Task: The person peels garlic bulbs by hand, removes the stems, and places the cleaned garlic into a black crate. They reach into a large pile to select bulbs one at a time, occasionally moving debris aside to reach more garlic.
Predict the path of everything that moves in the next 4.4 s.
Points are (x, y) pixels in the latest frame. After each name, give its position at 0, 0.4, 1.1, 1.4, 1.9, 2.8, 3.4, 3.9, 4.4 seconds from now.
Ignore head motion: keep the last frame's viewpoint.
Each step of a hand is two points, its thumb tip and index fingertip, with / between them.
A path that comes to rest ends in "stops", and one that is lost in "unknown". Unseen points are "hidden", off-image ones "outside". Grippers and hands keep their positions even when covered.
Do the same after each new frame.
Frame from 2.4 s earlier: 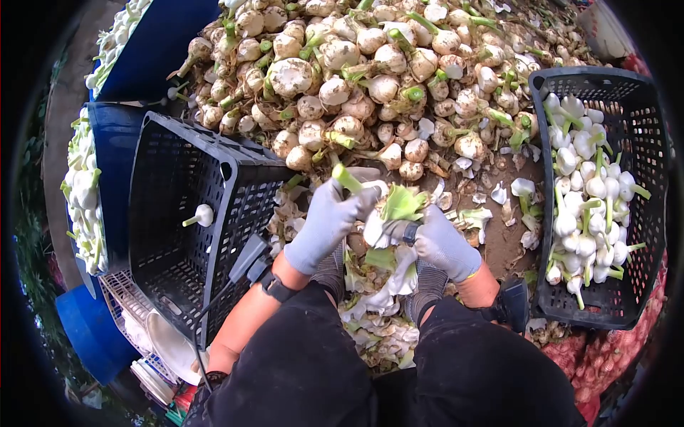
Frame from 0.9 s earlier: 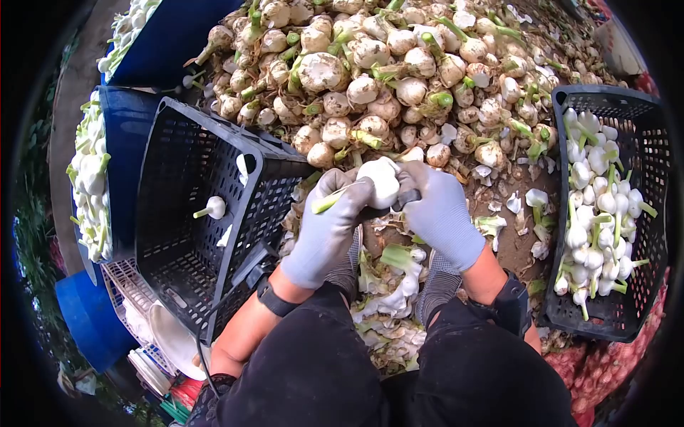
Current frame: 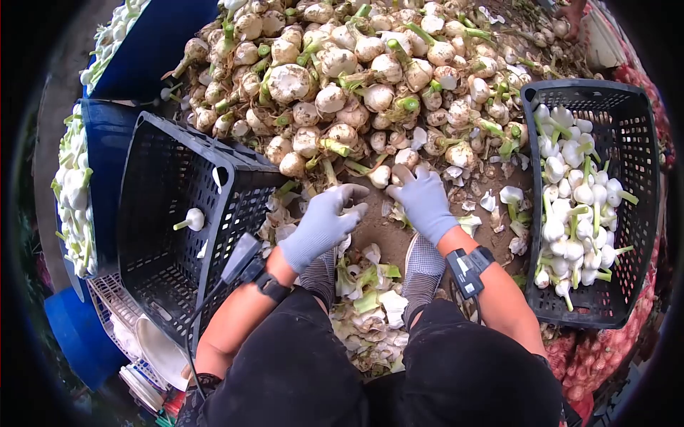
small garlic bulb with long stem: (401, 177) (397, 202) (401, 209) (406, 206) (401, 204) (396, 195) (404, 213) (405, 200) (619, 228)
small dark peeling knife: (416, 214) (433, 218) (425, 224) (432, 224) (425, 222) (412, 232) (410, 228) (407, 224) (416, 222)
left hand: (363, 208)/(363, 194) (394, 214)/(394, 176) (401, 224)/(400, 190) (384, 196)/(400, 187) (405, 224)/(400, 185) (371, 189)/(362, 166) (368, 191)/(388, 184) (366, 175)/(380, 180) (459, 111)/(467, 115)
right hand: (411, 195)/(393, 186) (418, 205)/(408, 206) (412, 214)/(404, 216) (425, 209)/(415, 213) (409, 209)/(396, 215) (400, 214)/(392, 208) (417, 243)/(406, 235) (394, 220)/(400, 195) (443, 201)/(443, 177)

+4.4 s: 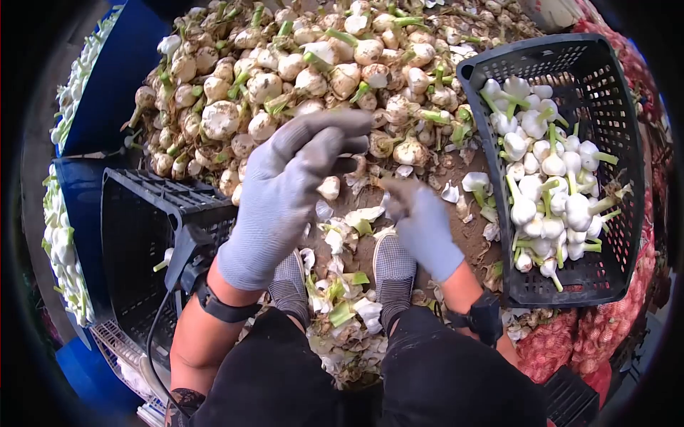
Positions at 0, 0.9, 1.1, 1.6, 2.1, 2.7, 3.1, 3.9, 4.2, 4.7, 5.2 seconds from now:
large garlic bulb with green stem: (410, 152) (338, 230) (331, 215) (329, 220) (323, 217) (324, 234) (315, 223) (125, 275) (167, 241) stops
small pale garlic bulb: (329, 188) (329, 188) (329, 188) (329, 188) (329, 188) (329, 188) (329, 188) hidden hidden (314, 207) (320, 200)
small dark peeling knife: (359, 233) (374, 226) (379, 226) (372, 228) (365, 231) (360, 260) (358, 249) hidden hidden hidden hidden
left hand: (331, 123)/(360, 120) (344, 257)/(337, 197) (331, 242)/(323, 186) (330, 245)/(330, 200) (332, 238)/(317, 188) (318, 221)/(319, 211) (276, 201)/(307, 207) (71, 339)/(52, 318) (294, 240)/(286, 205) (323, 230)/(313, 186) (291, 194)/(323, 167)
right hand: (390, 205)/(385, 180) (359, 218)/(352, 226) (367, 220)/(358, 221) (353, 211)/(347, 227) (345, 222)/(337, 210) (348, 246)/(343, 242) (342, 238)/(347, 205) (310, 218)/(301, 196) (354, 208)/(355, 203) (325, 206)/(322, 213) (341, 215)/(345, 208)

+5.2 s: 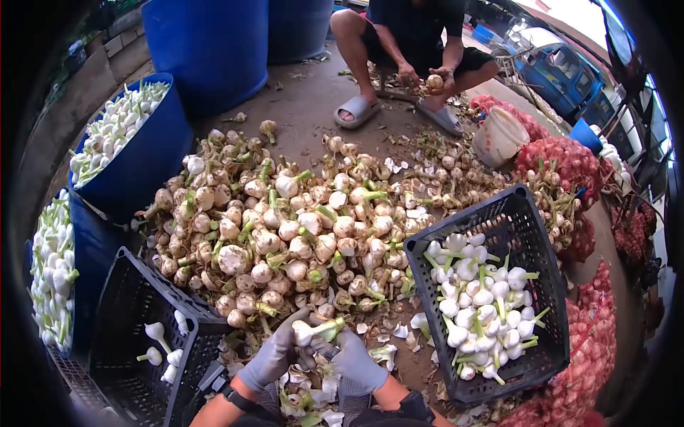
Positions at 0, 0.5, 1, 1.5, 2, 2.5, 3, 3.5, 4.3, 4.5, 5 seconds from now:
small pale garlic bulb: (303, 333) (297, 351) (314, 323) hidden hidden hidden hidden hidden hidden hidden hidden
garlic bulb with thick green stem: (365, 304) (365, 304) (365, 304) (367, 303) (327, 324) (309, 344) (309, 346) (296, 356) (98, 308) (163, 353) (163, 353)
small dirty garlic bulb: hidden hidden hidden hidden hidden hidden hidden (346, 337) (346, 337) (346, 337) (313, 338)
small dark peeling knife: hidden hidden hidden hidden hidden (344, 357) (337, 356) (325, 374) (333, 361) (335, 357) (339, 348)
left hand: (292, 328)/(308, 313) (312, 357)/(309, 339) (302, 312)/(316, 303) (322, 320)/(323, 311) (332, 333)/(336, 304) (321, 356)/(315, 329) (296, 331)/(312, 326) (290, 334)/(289, 327) (136, 324)/(112, 299) (285, 348)/(280, 319) (321, 350)/(311, 328)
right hand: (318, 344)/(321, 340) (325, 366)/(322, 356) (326, 392)/(325, 387) (375, 296)/(373, 285) (351, 324)/(344, 310) (329, 347)/(320, 349) (333, 344)/(333, 348) (316, 367)/(304, 360) (358, 352)/(351, 341) (364, 338)/(360, 332) (325, 340)/(318, 338)

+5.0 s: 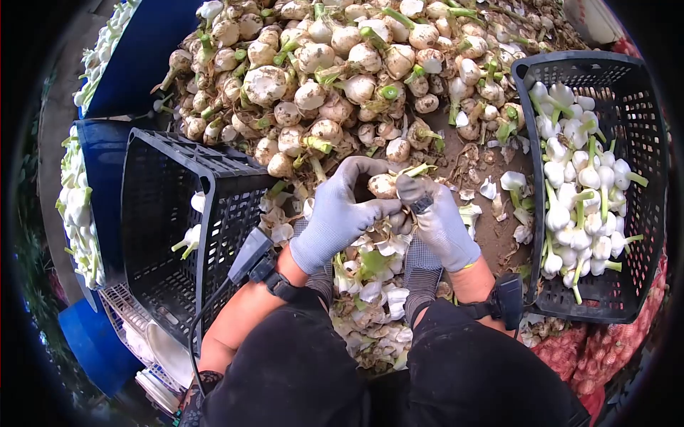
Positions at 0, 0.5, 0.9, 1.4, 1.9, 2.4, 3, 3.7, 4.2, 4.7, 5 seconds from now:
garlic bulb with yellowish stem: (398, 151) (398, 151) (398, 151) (398, 151) (398, 151) (381, 179) (371, 191) (355, 195) (353, 200) (335, 185) (373, 169)
small dark peeling knife: (420, 204) (409, 208) (409, 202) (412, 194) (415, 185) (419, 175) (413, 205) (398, 218) (388, 226) hidden hidden
left hand: (394, 205)/(381, 169) (381, 209)/(372, 178) (373, 189)/(383, 179) (389, 244)/(394, 210) (375, 277)/(387, 267) (386, 197)/(384, 151) (385, 216)/(378, 167) (337, 172)/(375, 176) (338, 180)/(342, 169) (312, 163)/(338, 157) (358, 139)/(378, 133)

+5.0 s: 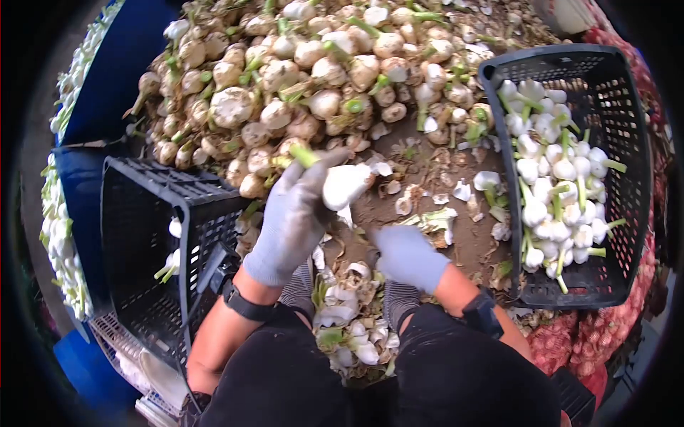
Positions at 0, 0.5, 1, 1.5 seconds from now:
left hand: (323, 160)/(344, 150) (370, 201)/(367, 168) (372, 228)/(367, 183) (367, 229)/(359, 182)
right hand: (375, 254)/(375, 243) (440, 135)/(433, 133) (376, 205)/(365, 213) (367, 211)/(359, 210)

